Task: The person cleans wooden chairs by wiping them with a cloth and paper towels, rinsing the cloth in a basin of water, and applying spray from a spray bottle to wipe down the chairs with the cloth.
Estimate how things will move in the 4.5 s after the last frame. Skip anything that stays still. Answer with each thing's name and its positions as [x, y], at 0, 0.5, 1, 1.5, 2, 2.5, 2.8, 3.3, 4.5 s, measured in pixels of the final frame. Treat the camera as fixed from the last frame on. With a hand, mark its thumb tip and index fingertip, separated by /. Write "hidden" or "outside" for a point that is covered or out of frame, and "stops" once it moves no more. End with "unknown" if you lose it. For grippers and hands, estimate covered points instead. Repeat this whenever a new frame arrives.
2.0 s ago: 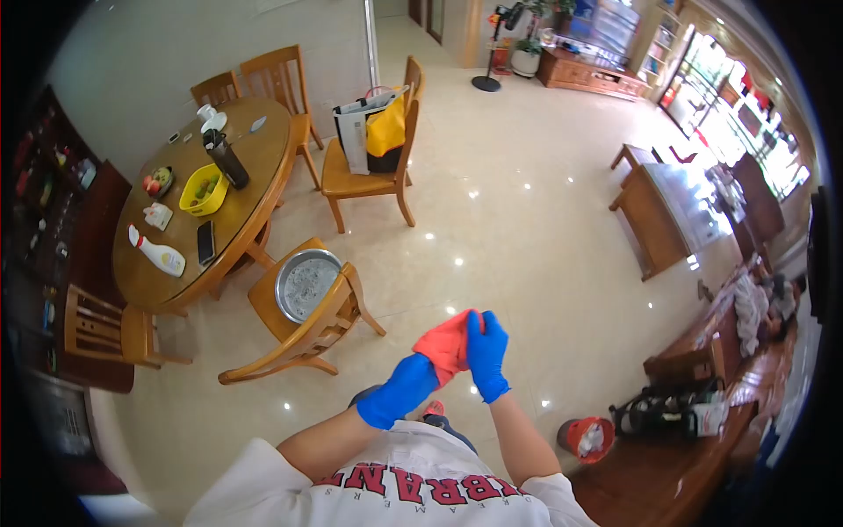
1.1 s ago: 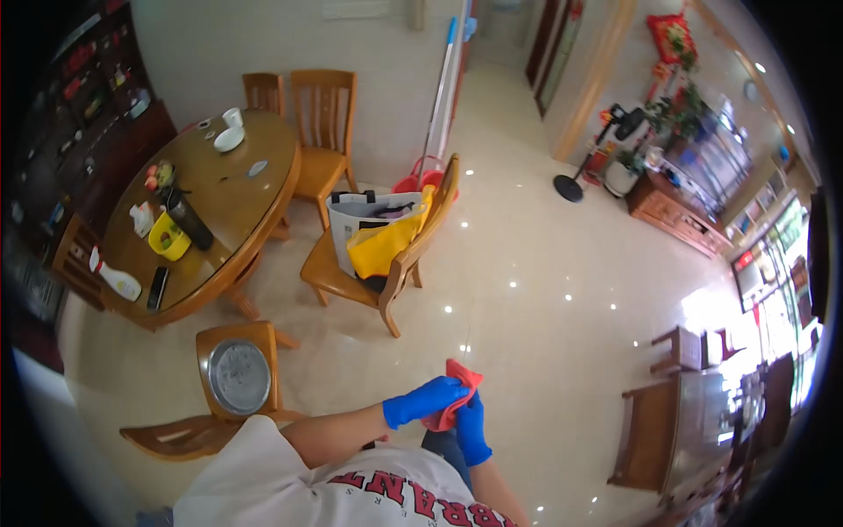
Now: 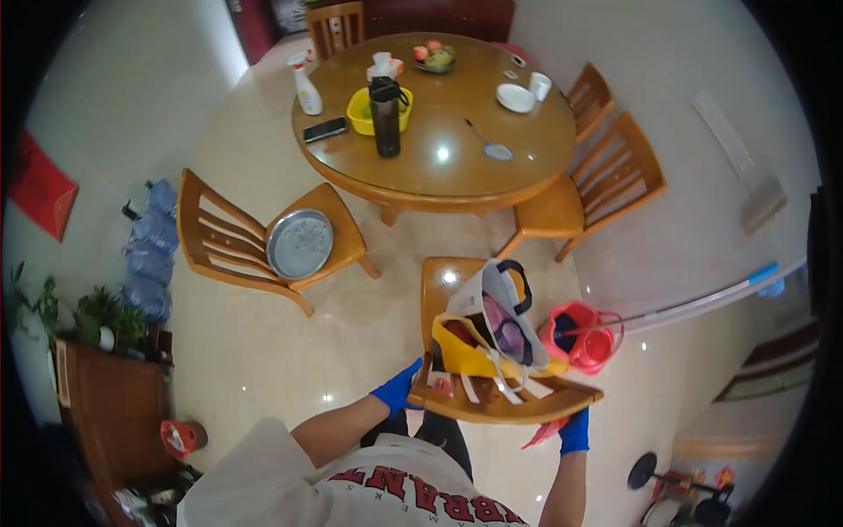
red cloth: [547, 430] [472, 433] [316, 373] [224, 288] [211, 283] [228, 270] [216, 247] [205, 207] [197, 217]
wooden chair: [270, 253] [270, 253] [270, 253] [256, 244] [255, 239] [257, 235] [249, 227] [245, 200] [243, 187]
wooden chair: [477, 362] [480, 344] stops
left hand: [420, 361]/[436, 378] [280, 380]/[294, 385] [157, 352]/[165, 349] [159, 228]/[167, 228] [198, 178]/[201, 189] [211, 180]/[212, 189] [213, 183]/[210, 186] [215, 155]/[213, 159] [199, 165]/[205, 167]
right hand: [586, 396]/[567, 388] [453, 422]/[456, 421] [315, 352]/[314, 364] [238, 259]/[223, 275] [231, 262]/[231, 263] [235, 271]/[238, 271] [217, 249]/[225, 251] [209, 207]/[211, 208] [204, 217]/[203, 213]

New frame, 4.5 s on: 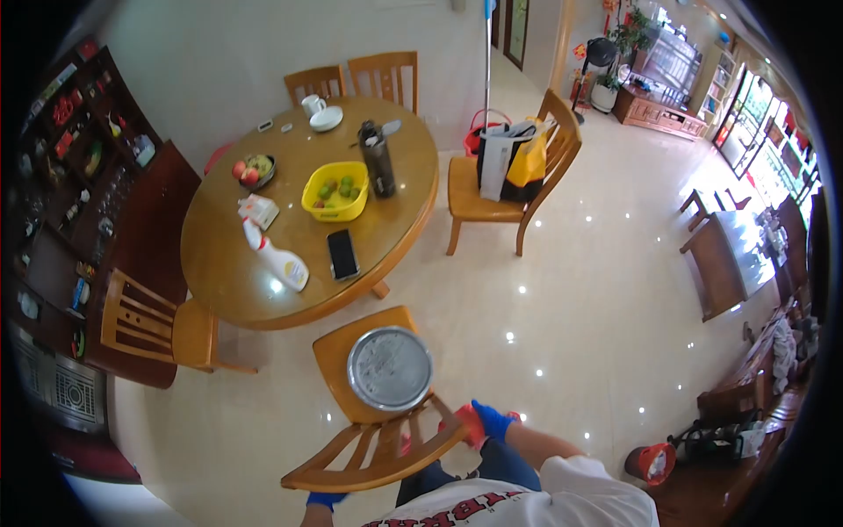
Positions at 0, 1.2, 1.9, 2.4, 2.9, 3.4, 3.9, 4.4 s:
red cloth: [466, 424] [609, 179] [554, 96] [577, 129] [603, 180] [587, 164] [545, 111] [547, 93]
wooden chair: [377, 412] [403, 370] stops
wooden chair: [516, 187] [516, 187] [524, 171] [534, 207] [555, 255] [555, 289] [536, 269] [536, 269]
left hand: [351, 480]/[351, 474] [547, 166]/[557, 189] [553, 162]/[557, 164] [559, 209]/[556, 213] [583, 289]/[577, 290] [580, 325]/[577, 319] [607, 227]/[602, 230] [540, 102]/[530, 100]
right hand: [468, 407]/[456, 418] [609, 165]/[603, 171] [548, 89]/[544, 94] [572, 124]/[564, 127] [606, 180]/[591, 182] [583, 154]/[579, 162] [552, 114]/[548, 113] [540, 89]/[536, 93]

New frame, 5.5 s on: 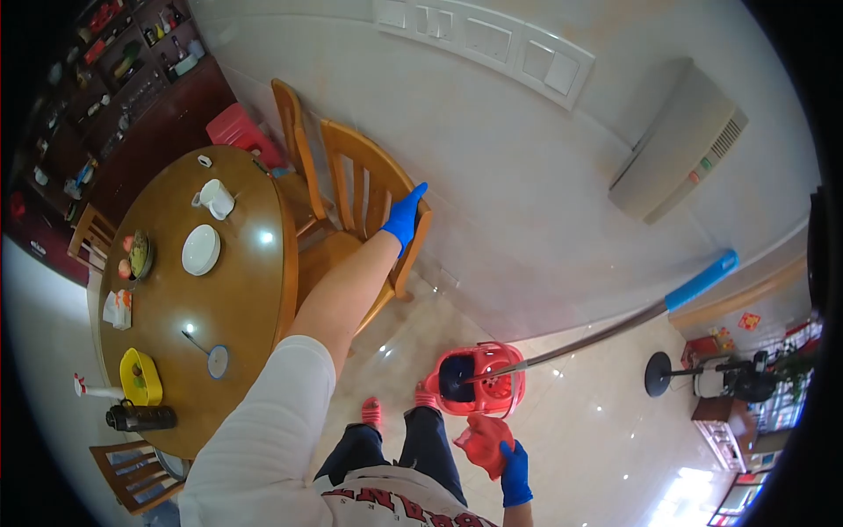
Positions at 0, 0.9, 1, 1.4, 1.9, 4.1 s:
red cloth: [485, 443] [499, 495] [501, 507] [521, 503] outside [360, 476]
wooden chair: [362, 224] [351, 339] [358, 360] [362, 443] [358, 506] [332, 516]
left hand: [421, 185]/[422, 197] [367, 434]/[370, 412] [366, 469]/[366, 437] outside outside outside
right hand: [504, 444]/[500, 439] [524, 491]/[516, 484] [523, 499]/[516, 491] [539, 501]/[529, 493] [503, 525]/[491, 517] [361, 478]/[356, 477]

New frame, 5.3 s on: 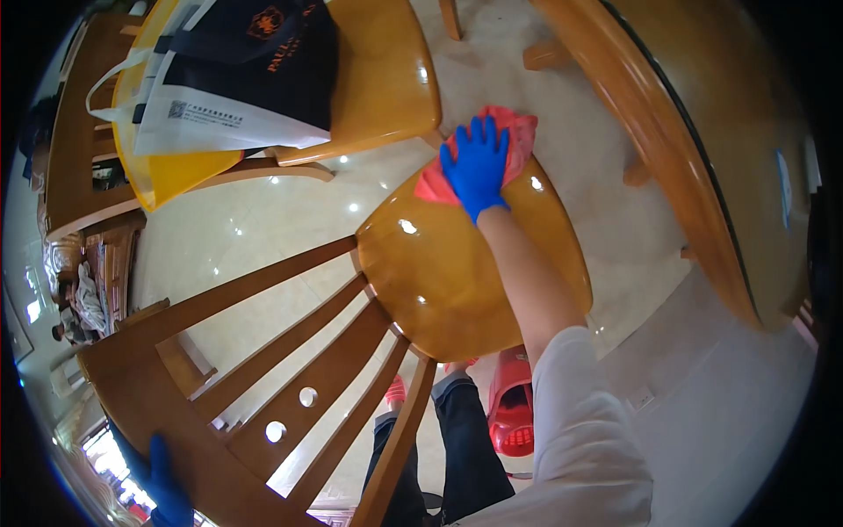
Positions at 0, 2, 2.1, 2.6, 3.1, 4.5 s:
red cloth: [479, 153] [372, 461] [424, 386] outside outside [92, 326]
wooden chair: [369, 296] [363, 423] [364, 430] [319, 485] [206, 511] [292, 375]
left hand: [149, 437]/[114, 410] [158, 439]/[135, 408] [162, 447]/[137, 415] [126, 452]/[147, 425] [113, 453]/[119, 405] [136, 439]/[145, 421]
right hand: [443, 148]/[458, 128] [405, 473]/[396, 451] [421, 413]/[424, 393] outside/[240, 524] outside/[264, 514] [114, 346]/[105, 327]

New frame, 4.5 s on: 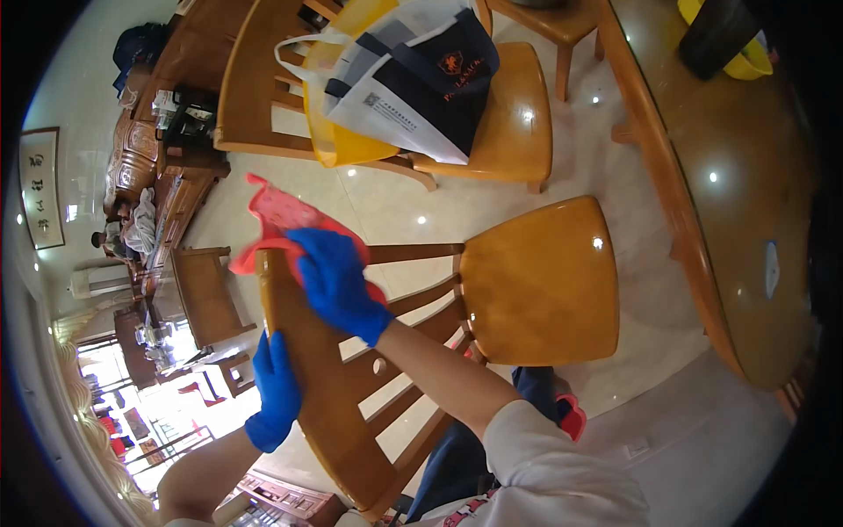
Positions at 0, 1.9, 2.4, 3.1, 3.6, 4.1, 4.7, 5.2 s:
red cloth: [292, 231] [449, 323] [486, 328] [425, 367] [427, 346] [419, 340] [408, 362] [400, 424]
wooden chair: [448, 310] [455, 349] [449, 353] [412, 377] [412, 380] [403, 392] [403, 395] [419, 384]
left hand: [275, 335]/[279, 325] [274, 336]/[288, 321] [276, 337]/[292, 320] [278, 336]/[292, 325] [277, 335]/[289, 321] [278, 344]/[294, 333] stops
right hand: [312, 252]/[307, 236] [434, 343]/[434, 324] [472, 340]/[467, 341] [412, 363]/[410, 358] [412, 356]/[412, 357] [395, 370]/[388, 361] [389, 391]/[383, 371] [397, 433]/[387, 417]

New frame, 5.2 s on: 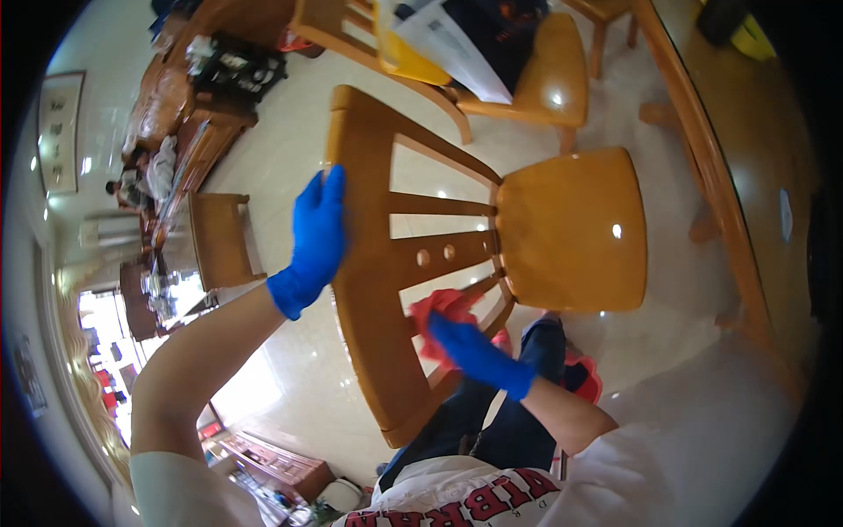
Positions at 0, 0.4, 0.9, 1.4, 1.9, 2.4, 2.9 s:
red cloth: [441, 320] [486, 294] [508, 287] [544, 198] [482, 152] [497, 173] [476, 150]
wooden chair: [481, 244] [504, 243] [502, 232] [501, 212] [500, 188] [491, 186] [412, 228]
left hand: [337, 170]/[350, 181] [335, 167]/[350, 170] [329, 172]/[345, 173] [302, 200]/[307, 197] [323, 188]/[328, 193] [324, 191]/[330, 198] [339, 185]/[342, 178]
right hand: [438, 327]/[424, 315] [476, 286]/[471, 298] [506, 261]/[497, 274] [530, 207]/[525, 193] [481, 154]/[479, 149] [498, 159]/[486, 157] [495, 122]/[478, 121]

